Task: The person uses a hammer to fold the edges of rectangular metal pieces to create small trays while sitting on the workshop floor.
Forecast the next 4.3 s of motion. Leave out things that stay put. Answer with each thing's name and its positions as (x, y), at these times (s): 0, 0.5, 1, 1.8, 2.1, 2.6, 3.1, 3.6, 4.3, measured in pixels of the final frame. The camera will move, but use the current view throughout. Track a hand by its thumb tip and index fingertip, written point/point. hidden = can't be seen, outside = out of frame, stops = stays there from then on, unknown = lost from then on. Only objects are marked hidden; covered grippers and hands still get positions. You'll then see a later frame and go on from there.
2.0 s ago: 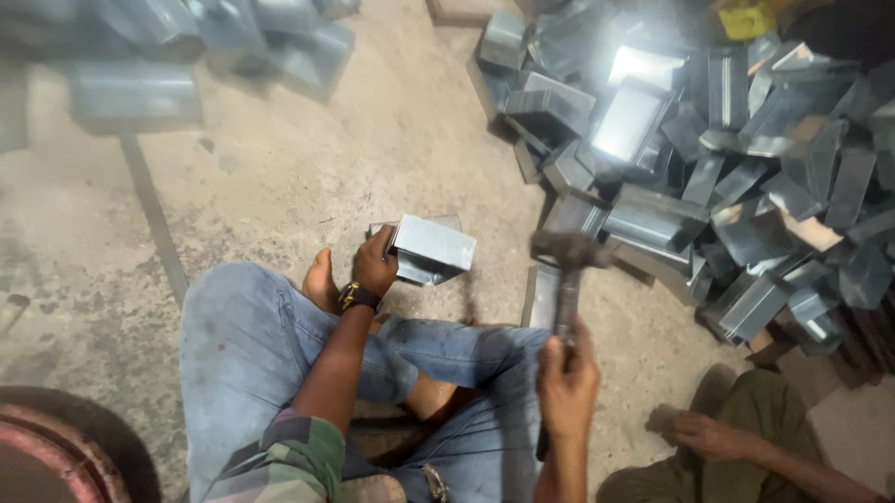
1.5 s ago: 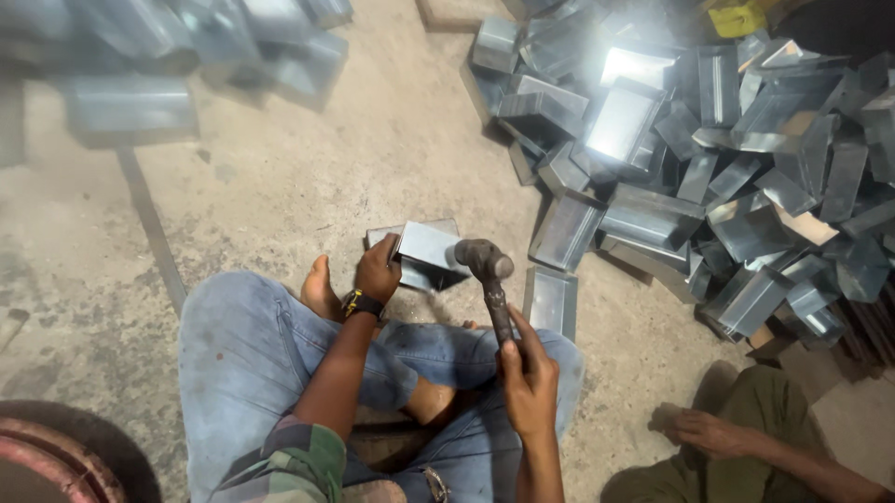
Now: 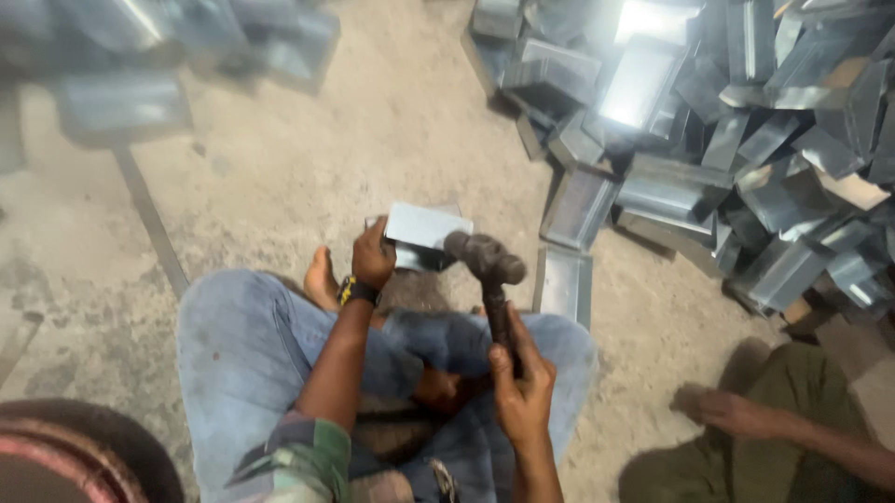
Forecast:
ball-peen hammer: (495, 305) (500, 300) (644, 302) (534, 302) (485, 287) (482, 269) (441, 267) (659, 252) (514, 263)
rectangular sheet-metal tray: (427, 236) (430, 241) (427, 239) (427, 235) (425, 235) (423, 226) (431, 217) (395, 228) (402, 228)
left hand: (384, 241)/(388, 214) (389, 245)/(392, 217) (383, 244)/(389, 220) (380, 243)/(387, 220) (380, 240)/(386, 218) (385, 240)/(383, 215) (388, 238)/(381, 216) (398, 238)/(398, 213) (397, 223)/(401, 213)
right hand: (494, 344)/(513, 307) (504, 336)/(517, 302) (602, 342)/(648, 310) (528, 346)/(545, 308) (500, 322)/(516, 294) (493, 311)/(510, 270) (445, 304)/(461, 261) (605, 309)/(664, 271) (501, 296)/(518, 261)

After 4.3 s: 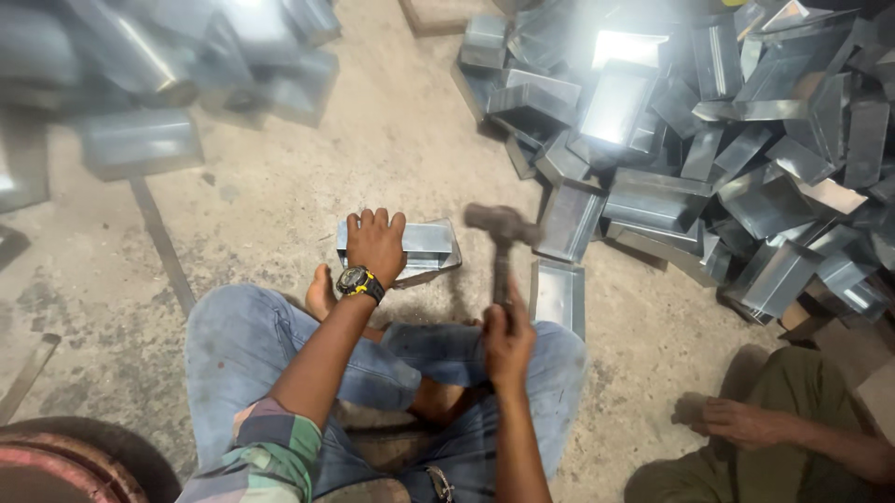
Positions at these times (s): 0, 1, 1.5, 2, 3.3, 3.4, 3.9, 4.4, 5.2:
ball-peen hammer: (502, 272) (493, 283) (420, 268) (487, 286) (496, 310) (496, 314) (478, 326) (470, 335) (464, 317)
rectangular sheet-metal tray: (397, 243) (406, 241) (413, 230) (393, 254) (307, 86) hidden hidden hidden hidden
rectangular sheet-metal tray: (559, 295) (559, 295) (559, 295) (559, 295) (559, 295) (559, 295) (559, 295) (573, 299) (513, 234)
left hand: (392, 238)/(396, 229) (352, 247)/(340, 223) (376, 255)/(358, 231) (396, 235)/(401, 222) (264, 118)/(273, 121) (192, 40)/(199, 49) (377, 239)/(365, 230) (544, 284)/(560, 276) (491, 252)/(489, 253)
right hand: (490, 304)/(506, 271) (480, 318)/(502, 287) (419, 305)/(430, 271) (478, 316)/(497, 287) (489, 316)/(499, 300) (490, 328)/(500, 311) (471, 326)/(479, 315) (457, 328)/(472, 314) (449, 322)/(464, 308)

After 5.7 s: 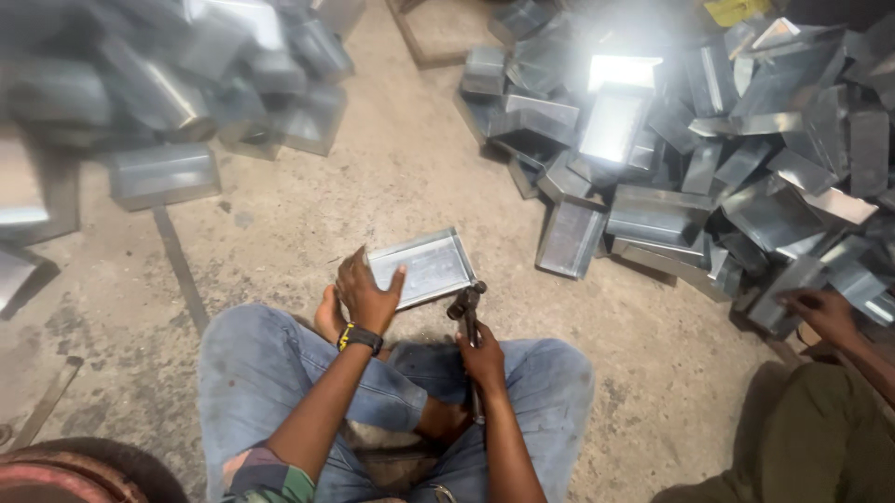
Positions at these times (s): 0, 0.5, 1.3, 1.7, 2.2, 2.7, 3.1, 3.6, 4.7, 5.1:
ball-peen hammer: (471, 330) (476, 332) (534, 319) (490, 306) (494, 299) (515, 284) (483, 277) (505, 289) (507, 282) (482, 290)
rectangular sheet-metal tray: (420, 270) (422, 270) (419, 250) (421, 247) (417, 252) (416, 267) (416, 269) (427, 263) (417, 272) (411, 278)
left hand: (401, 270)/(361, 247) (385, 265)/(387, 252) (427, 259)/(410, 213) (430, 258)/(413, 211) (429, 267)/(412, 219) (425, 287)/(409, 233) (425, 282)/(410, 237) (421, 275)/(426, 242) (435, 294)/(427, 237) (431, 295)/(420, 242)
right hand: (457, 334)/(473, 321) (463, 341)/(475, 325) (504, 352)/(533, 331) (482, 329)/(495, 305) (482, 327)/(494, 301) (501, 321)/(522, 297) (476, 304)/(486, 279) (494, 315)/(508, 292) (493, 318)/(511, 293) (476, 315)/(487, 291)

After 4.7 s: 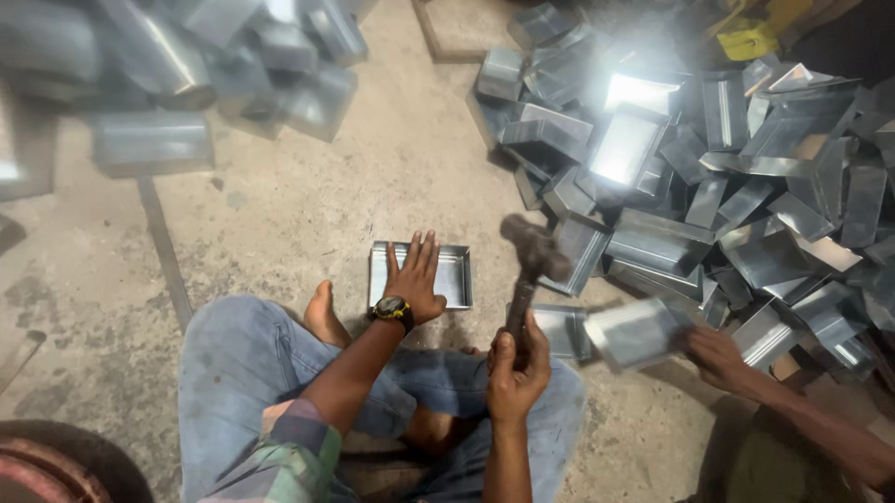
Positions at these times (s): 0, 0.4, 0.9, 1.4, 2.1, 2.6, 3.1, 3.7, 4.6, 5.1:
ball-peen hammer: (522, 300) (487, 302) (503, 306) (602, 328) (483, 301) (484, 307) (548, 339) (425, 303) (516, 296) (491, 301)
rectangular sheet-metal tray: (420, 277) (413, 282) (413, 261) (409, 268) (412, 264) (411, 268) (427, 267) (439, 261) (417, 274) (417, 273)
left hand: (436, 300)/(433, 241) (432, 302)/(425, 245) (416, 251)/(423, 240) (420, 279)/(420, 256) (422, 272)/(420, 252) (423, 270)/(421, 248) (372, 272)/(365, 245) (386, 276)/(376, 251) (415, 255)/(414, 250) (412, 258)/(416, 245)
right hand: (504, 336)/(524, 312) (479, 327)/(492, 304) (495, 337)/(510, 313) (557, 352)/(581, 339) (482, 338)/(494, 310) (481, 337)/(496, 311) (516, 371)/(553, 340) (421, 335)/(436, 302) (500, 322)/(519, 290) (486, 342)/(502, 305)

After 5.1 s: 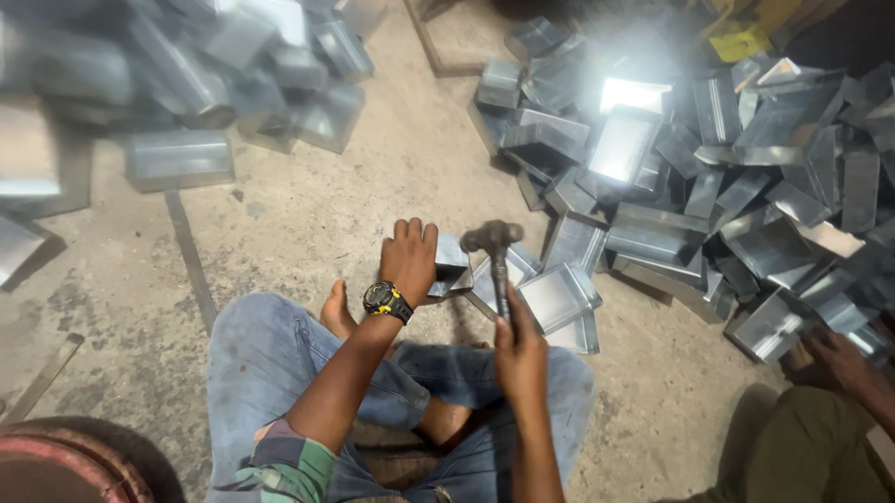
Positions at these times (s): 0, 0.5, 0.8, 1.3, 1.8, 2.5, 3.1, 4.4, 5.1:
ball-peen hammer: (501, 282) (480, 287) (498, 295) (482, 285) (478, 290) (534, 274) (450, 276) (485, 291) (483, 307)
rectangular sheet-metal tray: (431, 263) (443, 258) (439, 262) (410, 269) (409, 266) (461, 251) (455, 255) (414, 266) (411, 269)
left hand: (426, 249)/(430, 237) (405, 274)/(398, 253) (403, 267)/(403, 251) (415, 263)/(417, 255) (417, 263)/(417, 249) (413, 268)/(411, 253) (419, 276)/(409, 257) (420, 263)/(425, 253) (389, 270)/(388, 238)
right hand: (498, 320)/(512, 286) (475, 323)/(490, 289) (492, 334)/(511, 301) (487, 313)/(501, 287) (480, 321)/(492, 295) (524, 322)/(545, 286) (454, 317)/(463, 282) (485, 323)/(496, 298) (484, 337)/(496, 314)

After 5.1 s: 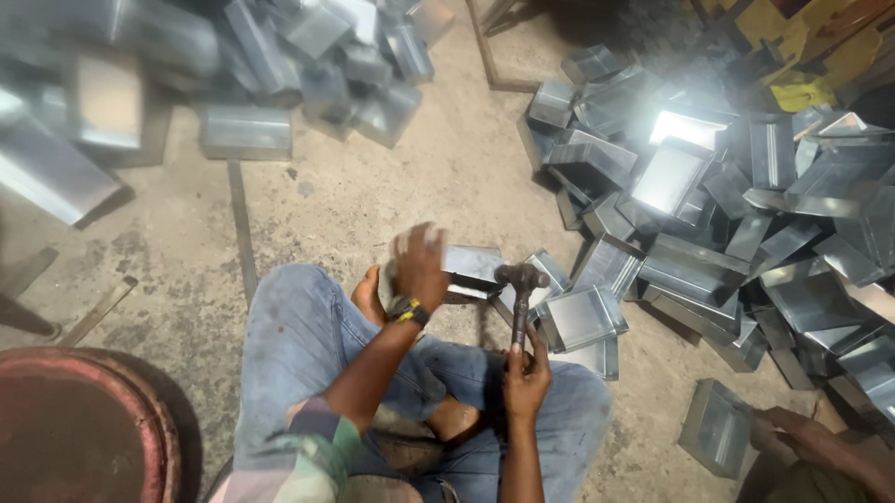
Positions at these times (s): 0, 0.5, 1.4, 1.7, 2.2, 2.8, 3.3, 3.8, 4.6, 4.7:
ball-peen hammer: (519, 319) (540, 329) (519, 344) (522, 340) (520, 347) (569, 357) (588, 349) (545, 320) (547, 319) (527, 317)
rectangular sheet-metal tray: (454, 271) (456, 258) (436, 260) (412, 111) hidden hidden hidden hidden hidden hidden
rectangular sheet-metal tray: (583, 317) (583, 317) (583, 317) (583, 317) (583, 317) (588, 322) (474, 257) stops
left hand: (434, 268)/(438, 238) (430, 279)/(430, 298) (429, 290)/(440, 309) (405, 150)/(417, 162) (417, 214)/(412, 215) (556, 327)/(554, 328) (516, 283)/(508, 278) (489, 254)/(475, 219) (486, 262)/(479, 222) (484, 264)/(479, 221)
right hand: (516, 348)/(530, 328) (528, 349)/(542, 340) (507, 350)/(518, 349) (508, 344)/(518, 344) (508, 352)/(518, 348) (556, 360)/(539, 359) (565, 360)/(551, 370) (536, 341)/(525, 337) (538, 335)/(524, 345) (524, 326)/(514, 338)

